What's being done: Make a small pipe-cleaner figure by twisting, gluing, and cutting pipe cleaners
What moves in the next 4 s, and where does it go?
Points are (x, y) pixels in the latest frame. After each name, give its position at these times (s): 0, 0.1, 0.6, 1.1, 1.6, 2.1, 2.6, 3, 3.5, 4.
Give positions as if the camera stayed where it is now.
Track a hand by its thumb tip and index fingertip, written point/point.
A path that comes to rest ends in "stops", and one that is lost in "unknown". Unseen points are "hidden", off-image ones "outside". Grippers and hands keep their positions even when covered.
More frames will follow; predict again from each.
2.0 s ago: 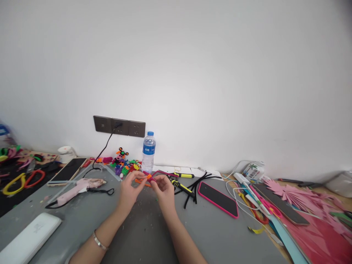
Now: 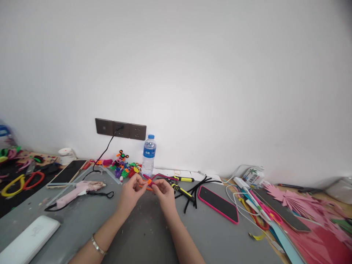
orange and magenta pipe-cleaner figure: (150, 182) (150, 182) (151, 185) (151, 190) (151, 194) stops
left hand: (146, 184)/(141, 187) (147, 184)/(142, 187) (148, 186)/(144, 187) (146, 191)/(147, 191) (147, 192)/(148, 193) (148, 191)/(148, 193) (148, 192)/(148, 194) stops
right hand: (153, 184)/(154, 185) (151, 185)/(152, 183) (151, 189)/(150, 181) (152, 191)/(150, 190) (167, 180)/(165, 174) (179, 174)/(179, 169) (179, 174)/(178, 170) (162, 184)/(161, 180) (156, 195)/(150, 192) (156, 194)/(151, 192)

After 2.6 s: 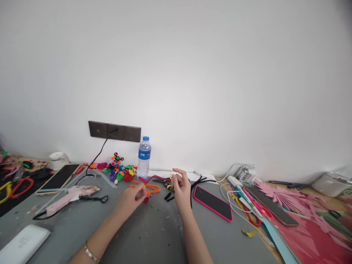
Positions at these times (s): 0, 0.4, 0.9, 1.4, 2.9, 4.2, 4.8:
left hand: (144, 195)/(144, 197) (143, 195)/(144, 196) (142, 196)/(143, 196) (142, 197)/(143, 196) (145, 187)/(141, 184) (140, 185)/(141, 184) (144, 187)/(144, 185)
right hand: (174, 175)/(173, 171) (158, 186)/(156, 182) (152, 198)/(146, 195) (152, 197)/(146, 195) (150, 198)/(148, 197) (151, 198)/(148, 197) (152, 196)/(150, 193)

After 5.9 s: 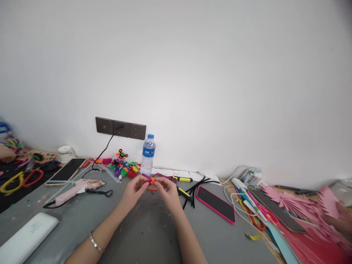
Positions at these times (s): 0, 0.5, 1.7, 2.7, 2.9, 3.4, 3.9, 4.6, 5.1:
right hand: (155, 182)/(153, 182) (155, 184)/(153, 185) (156, 186)/(155, 187) (156, 186)/(155, 189) (155, 185)/(154, 185) (173, 176)/(174, 169) (163, 179)/(160, 178) (167, 177)/(167, 177) (172, 177)/(169, 180)

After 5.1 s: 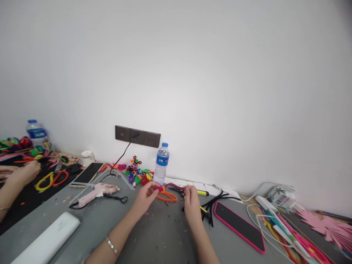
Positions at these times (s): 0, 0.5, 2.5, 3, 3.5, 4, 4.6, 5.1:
orange and magenta pipe-cleaner figure: (159, 188) (162, 192) hidden (155, 183) stops
pink hot glue gun: (99, 190) (99, 190) (173, 180) (186, 195) (177, 198) stops
right hand: (187, 188)/(184, 190) (118, 206)/(109, 198) (174, 199)/(169, 190) (182, 200)/(175, 211) (173, 206)/(170, 219) (172, 207)/(170, 219) (172, 206)/(168, 215) (170, 207)/(166, 211)

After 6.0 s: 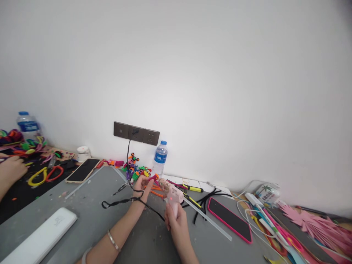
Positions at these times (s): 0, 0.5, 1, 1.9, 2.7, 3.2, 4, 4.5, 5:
orange and magenta pipe-cleaner figure: (153, 178) (155, 180) (160, 188) (161, 189) (162, 188) (162, 184) stops
pink hot glue gun: (173, 194) (178, 192) (111, 175) (100, 190) (100, 190) (100, 190) hidden hidden hidden
yellow and black pliers: (186, 191) (186, 191) (186, 191) (186, 191) (191, 185) (203, 188) (182, 196) stops
left hand: (154, 179)/(150, 182) (156, 180)/(151, 184) (163, 190)/(158, 191) (162, 188)/(158, 191) (164, 189)/(159, 192) (163, 186)/(160, 185) stops
right hand: (167, 203)/(168, 214) (175, 199)/(170, 207) (108, 186)/(120, 165) (166, 183)/(162, 181) (194, 191)/(193, 180) (197, 194)/(203, 183) (184, 206)/(183, 184) (183, 207)/(180, 186) (182, 207)/(180, 186)

